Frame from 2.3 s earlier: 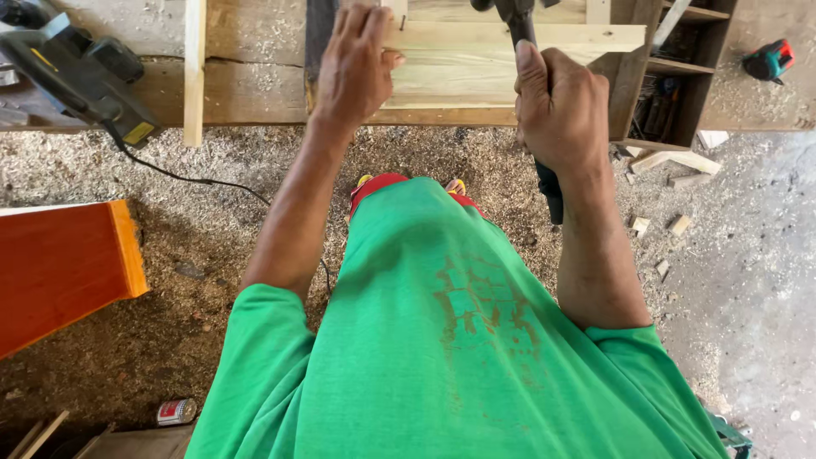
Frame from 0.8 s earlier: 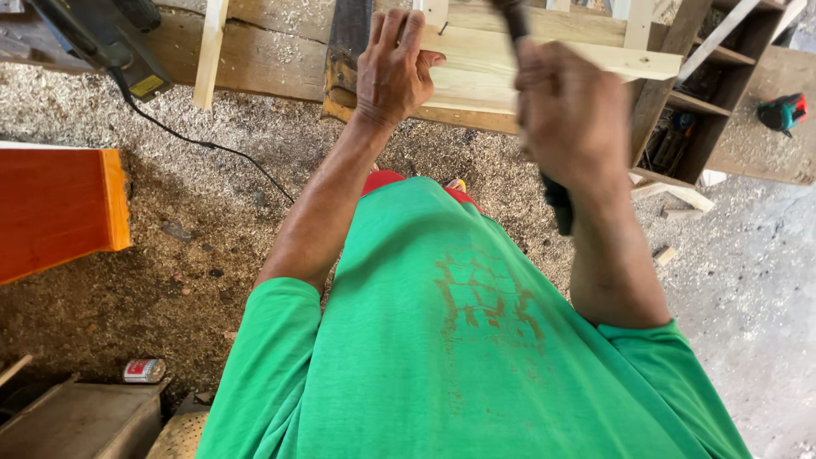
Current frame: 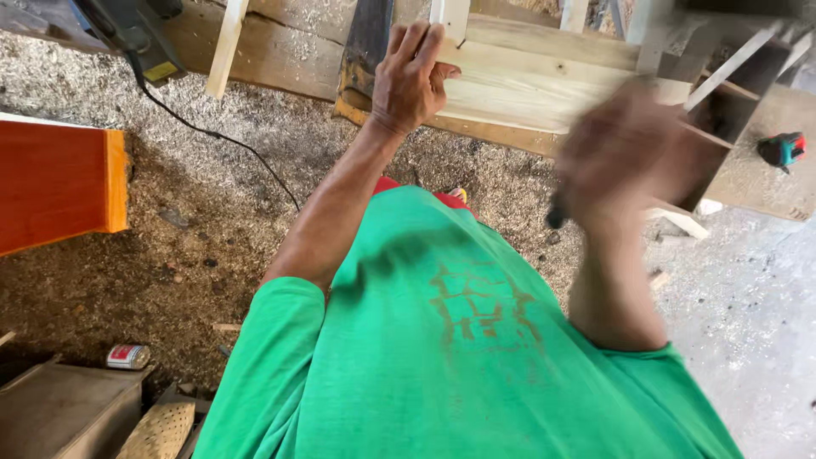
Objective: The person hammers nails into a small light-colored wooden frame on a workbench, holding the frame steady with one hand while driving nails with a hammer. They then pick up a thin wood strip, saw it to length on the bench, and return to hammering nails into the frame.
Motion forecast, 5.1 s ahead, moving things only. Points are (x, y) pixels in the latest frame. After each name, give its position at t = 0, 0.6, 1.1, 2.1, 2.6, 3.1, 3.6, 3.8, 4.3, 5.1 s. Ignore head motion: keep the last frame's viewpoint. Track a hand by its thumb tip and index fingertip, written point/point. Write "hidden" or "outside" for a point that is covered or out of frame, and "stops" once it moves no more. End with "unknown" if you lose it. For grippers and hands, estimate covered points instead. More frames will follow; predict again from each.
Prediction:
black claw hammer: (612, 108) (510, 92) (532, 95) (577, 87) (519, 106) (642, 166) (630, 135) (608, 134) (595, 153) (595, 153)
light wooden frame: (542, 70) (558, 58) (559, 59) (540, 68) (559, 74) (493, 77) (500, 72) (502, 74) (536, 68) (513, 70)
long thin wood strip: (228, 43) (228, 43) (228, 43) (228, 43) (228, 43) (228, 43) (228, 43) (228, 43) (228, 43) outside
left hand: (455, 60)/(442, 28) (457, 54)/(442, 22) (450, 64)/(435, 36) (460, 70)/(436, 42) (465, 76)/(437, 36) (568, 144)/(590, 99) (588, 121)/(621, 69) (580, 119)/(614, 66) (558, 111)/(564, 69) (254, 37)/(195, 0)
right hand: (636, 97)/(583, 107) (524, 65)/(527, 80) (521, 74)/(523, 86) (592, 68)/(561, 121) (522, 89)/(522, 128) (634, 162)/(642, 171) (615, 132)/(634, 134) (590, 138)/(608, 128) (488, 165)/(484, 152) (295, 105)/(309, 100)

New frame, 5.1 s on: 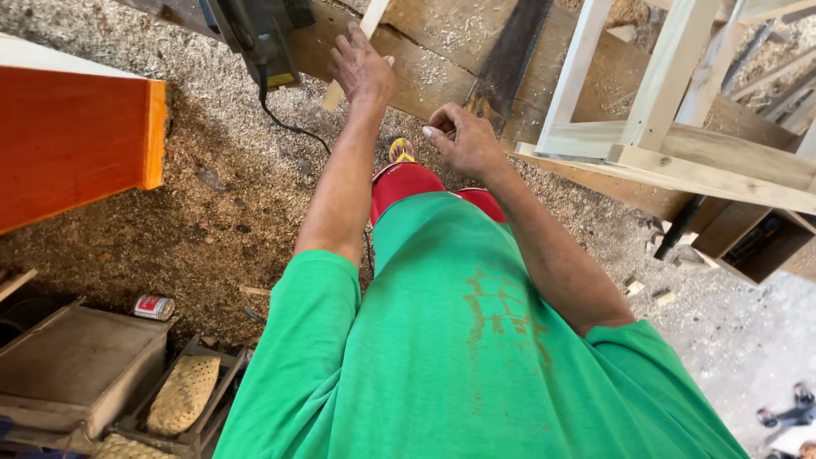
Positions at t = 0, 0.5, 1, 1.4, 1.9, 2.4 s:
long thin wood strip: (372, 18) (483, 59) (676, 240) outside outside outside
left hand: (391, 50)/(339, 3) (491, 99)/(481, 100) (633, 240)/(618, 239) outside outside outside
right hand: (426, 133)/(436, 126) (472, 136)/(484, 120) (640, 262)/(621, 245) (731, 329)/(698, 322) (759, 261)/(749, 260) (745, 237)/(734, 238)

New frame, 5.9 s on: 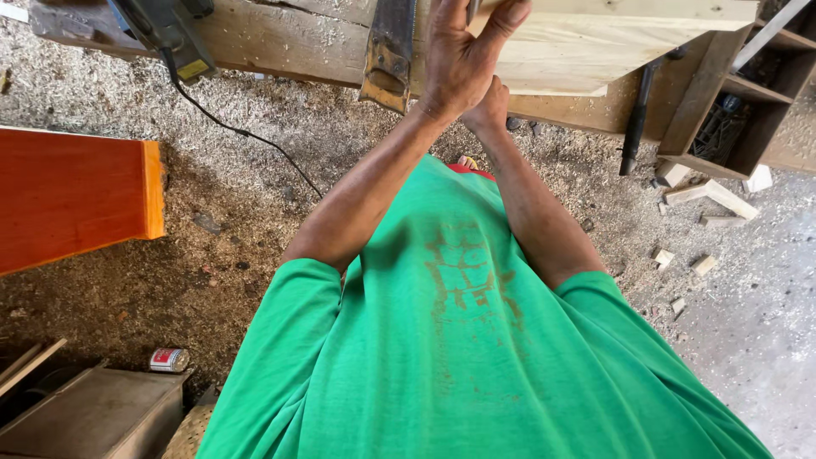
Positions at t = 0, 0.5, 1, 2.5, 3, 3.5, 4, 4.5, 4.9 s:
long thin wood strip: (473, 10) (468, 3) outside outside outside outside outside outside (480, 26)
orange pencil: hidden (468, 82) (468, 78) (402, 29) (405, 12) (412, 3) (403, 22) (395, 39) (460, 150)
right hand: (442, 86)/(463, 79) (450, 85)/(453, 76) (458, 87)/(458, 82) outside outside outside outside (381, 24)/(384, 19) (446, 136)/(461, 135)

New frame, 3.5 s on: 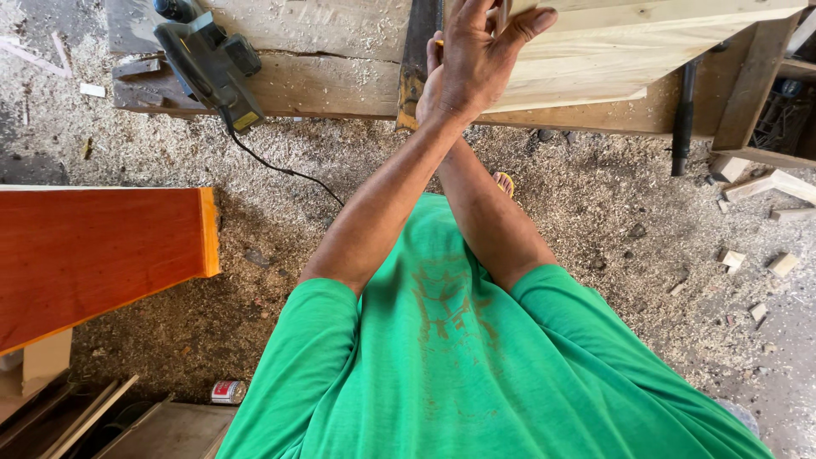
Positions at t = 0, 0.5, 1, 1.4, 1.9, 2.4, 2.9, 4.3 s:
long thin wood strip: (502, 15) (496, 20) (495, 21) (504, 55) (578, 62) (580, 137) (572, 127) (502, 244)
orange pencil: (437, 43) (431, 61) (424, 77) (498, 172) (712, 181) (812, 174) outside outside
left hand: (547, 16)/(515, 19) (534, 27)/outside (529, 21)/outside (535, 42)/(541, 56) (647, 75)/(641, 73) (653, 137)/(641, 139) (677, 126)/(668, 134) (633, 194)/(588, 185)
right hand: (440, 4)/outside (438, 24)/(443, 15) (409, 65)/(412, 59) (479, 160)/(494, 157) (647, 173)/(679, 173) (728, 187)/(767, 174) (771, 108)/outside (662, 154)/(654, 146)

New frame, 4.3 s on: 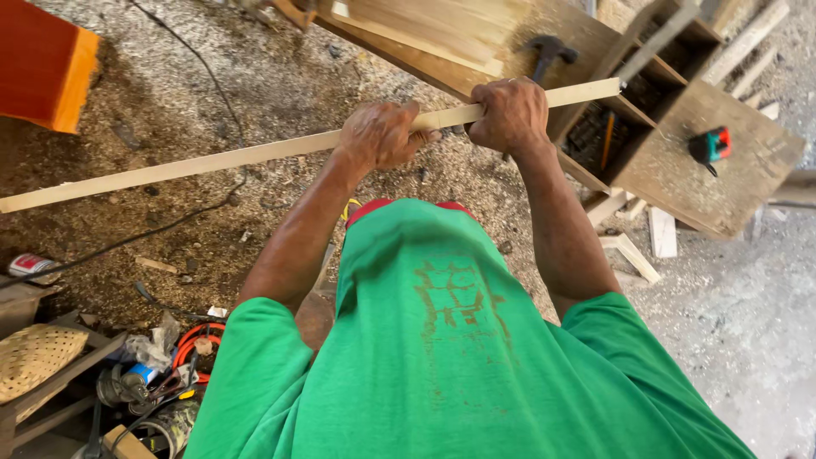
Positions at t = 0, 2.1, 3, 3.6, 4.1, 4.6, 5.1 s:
long thin wood strip: (312, 143) outside outside outside outside stops
wooden-handled hand saw: (296, 11) outside outside outside outside outside outside
left hand: (438, 136)/(411, 121) outside outside outside outside stops
right hand: (481, 117)/(476, 107) outside outside outside outside outside outside

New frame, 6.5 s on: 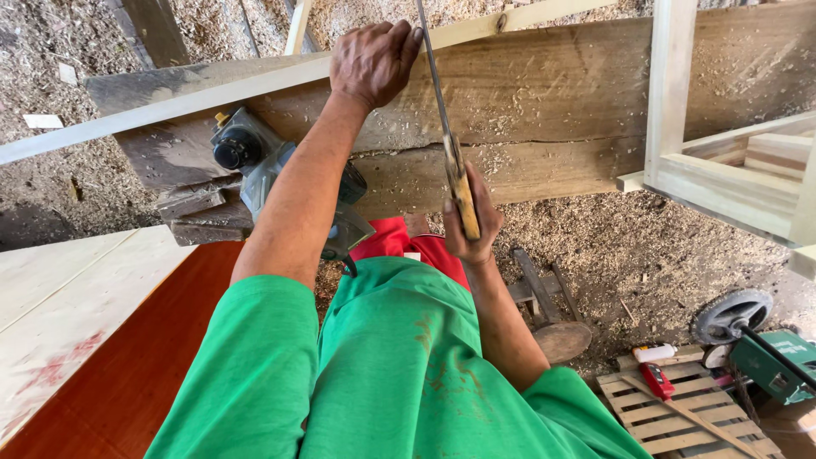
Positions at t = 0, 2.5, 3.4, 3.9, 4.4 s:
wooden-handled hand saw: (447, 134) (446, 102) (446, 88) (444, 79) (449, 90)
right hand: (454, 196)/(473, 161) (452, 173)/(469, 145) (449, 155)/(466, 120) (448, 145)/(465, 105) (455, 158)/(470, 121)

